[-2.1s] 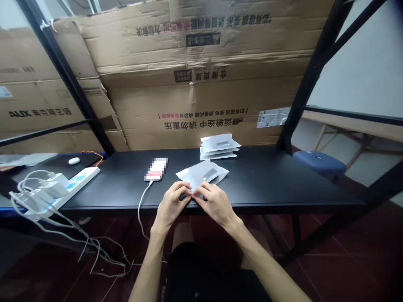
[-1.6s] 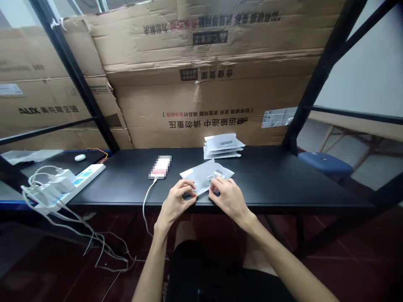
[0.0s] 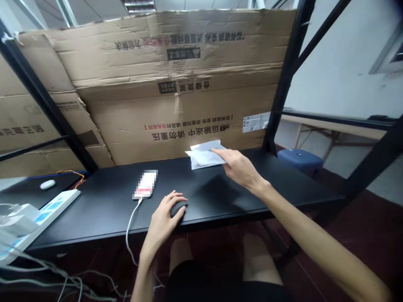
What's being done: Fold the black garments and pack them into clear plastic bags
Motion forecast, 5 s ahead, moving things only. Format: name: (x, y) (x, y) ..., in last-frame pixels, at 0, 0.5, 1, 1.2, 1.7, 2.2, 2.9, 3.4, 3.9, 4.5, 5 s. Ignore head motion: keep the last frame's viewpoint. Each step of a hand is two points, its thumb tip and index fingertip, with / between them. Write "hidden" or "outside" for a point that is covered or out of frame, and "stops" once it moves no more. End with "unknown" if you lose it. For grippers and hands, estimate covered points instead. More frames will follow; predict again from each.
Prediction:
frosted plastic bag: (207, 155) (208, 140) (206, 147) stops
left hand: (184, 206)/(186, 202) (185, 204)/(187, 194) (185, 205)/(187, 193) (185, 205)/(187, 193) (186, 204)/(186, 190) (186, 204)/(184, 190) (185, 203)/(183, 189) (187, 197)/(182, 185) stops
right hand: (226, 161)/(211, 150) (215, 143)/(204, 136) (201, 157)/(204, 141) (200, 164)/(206, 141) (225, 195)/(227, 183) (225, 193)/(226, 182) stops

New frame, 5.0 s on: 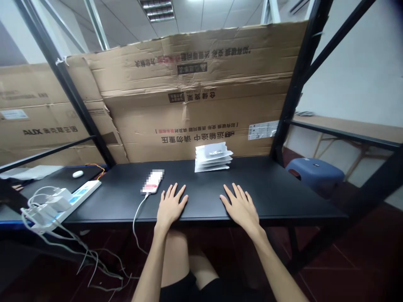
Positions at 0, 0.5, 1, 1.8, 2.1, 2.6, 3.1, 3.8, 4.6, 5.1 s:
frosted plastic bag: (212, 150) (212, 150) (212, 150) (212, 150) (212, 150) (212, 151) (210, 150) (207, 157) (198, 182) (196, 183)

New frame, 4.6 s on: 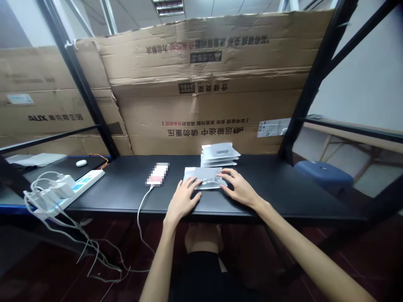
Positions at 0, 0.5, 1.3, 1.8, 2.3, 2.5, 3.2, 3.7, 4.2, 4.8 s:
frosted plastic bag: (205, 177) (204, 178) (204, 178) (206, 178) (207, 179) (205, 180) (208, 178) (212, 180) (211, 186) (219, 184)
black garment: hidden hidden hidden hidden hidden hidden (206, 185) (206, 187) (199, 193) (202, 192)
left hand: (200, 192)/(202, 181) (205, 196)/(210, 188) (213, 196)/(215, 195) (201, 193)/(205, 191) (183, 187)/(185, 186) (181, 186)/(184, 184) (196, 187)/(201, 180) (203, 186)/(207, 184) (187, 189)/(200, 186) (187, 190)/(199, 185)
right hand: (221, 186)/(216, 177) (224, 186)/(219, 187) (219, 193)/(217, 197) (222, 190)/(219, 194) (227, 187)/(222, 189) (227, 187)/(222, 188) (227, 186)/(220, 187) (223, 189)/(219, 183) (222, 186)/(214, 182) (231, 184)/(230, 182)

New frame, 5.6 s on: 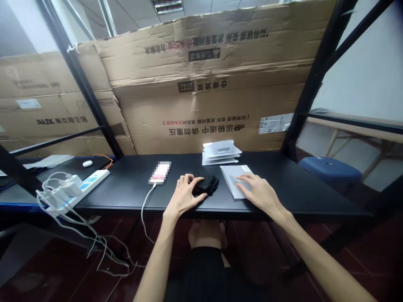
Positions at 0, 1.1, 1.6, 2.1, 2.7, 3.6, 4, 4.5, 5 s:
frosted plastic bag: (238, 180) (255, 184) stops
black garment: (205, 185) (210, 177) (207, 179) (209, 179) (200, 178) (205, 178) (205, 177) (202, 185) (204, 186)
left hand: (204, 194)/(203, 180) (200, 176)/(200, 179) (192, 180)/(186, 172) (193, 181)/(190, 171) (171, 176)/(166, 165) (190, 172)/(192, 170) (184, 170)/(189, 168) (175, 194)/(187, 190) (185, 181)/(192, 178)
right hand: (240, 184)/(237, 180) (217, 176)/(221, 181) (219, 174)/(224, 181) (219, 175)/(226, 181) (221, 176)/(227, 179) (227, 173)/(227, 172) (229, 175)/(224, 174) (231, 194)/(230, 199) (234, 178)/(230, 177)

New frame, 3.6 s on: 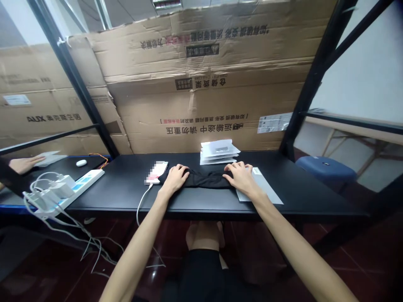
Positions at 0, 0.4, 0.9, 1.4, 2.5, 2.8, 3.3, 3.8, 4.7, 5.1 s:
frosted plastic bag: (218, 147) (218, 147) (218, 147) (218, 147) (218, 147) (218, 147) (218, 147) (216, 147) (203, 171) (206, 172)
black garment: (203, 178) (203, 177) (199, 185) (202, 187) (203, 187) (204, 187) (203, 187) (204, 192) stops
left hand: (188, 171)/(189, 169) (181, 169)/(186, 167) (172, 194)/(185, 190) (183, 180)/(190, 178) (192, 177)/(195, 170) (196, 179)/(195, 171) (197, 176)/(197, 170) (189, 169)/(194, 166) (199, 178)/(201, 175) (195, 179)/(200, 177)
right hand: (225, 173)/(226, 172) (227, 174)/(222, 173) (229, 195)/(229, 200) (233, 177)/(229, 176) (214, 178)/(214, 169) (216, 179)/(216, 171) (223, 165)/(221, 166) (230, 150)/(226, 146) (214, 175)/(207, 172) (225, 174)/(215, 173)

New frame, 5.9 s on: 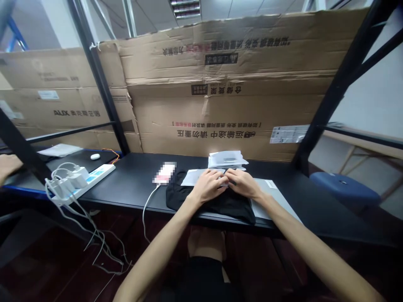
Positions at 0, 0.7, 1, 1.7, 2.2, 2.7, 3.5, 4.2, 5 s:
frosted plastic bag: (208, 177) (208, 176) (209, 176) (210, 176) (210, 176) (216, 175) (219, 176) (235, 179) (269, 198)
left hand: (225, 185)/(225, 183) (219, 183)/(218, 184) (216, 182)/(214, 184) (194, 180)/(191, 182) (196, 183)/(198, 179) (210, 184)/(215, 176) (207, 178)/(214, 175) (207, 184)/(223, 180) (206, 179)/(209, 173)
right hand: (227, 180)/(224, 181) (229, 180)/(229, 184) (229, 179)/(230, 184) (232, 178)/(233, 182) (232, 179)/(233, 182) (231, 180)/(233, 183) (240, 165)/(236, 170) (237, 167)/(239, 172) (276, 188)/(279, 187)

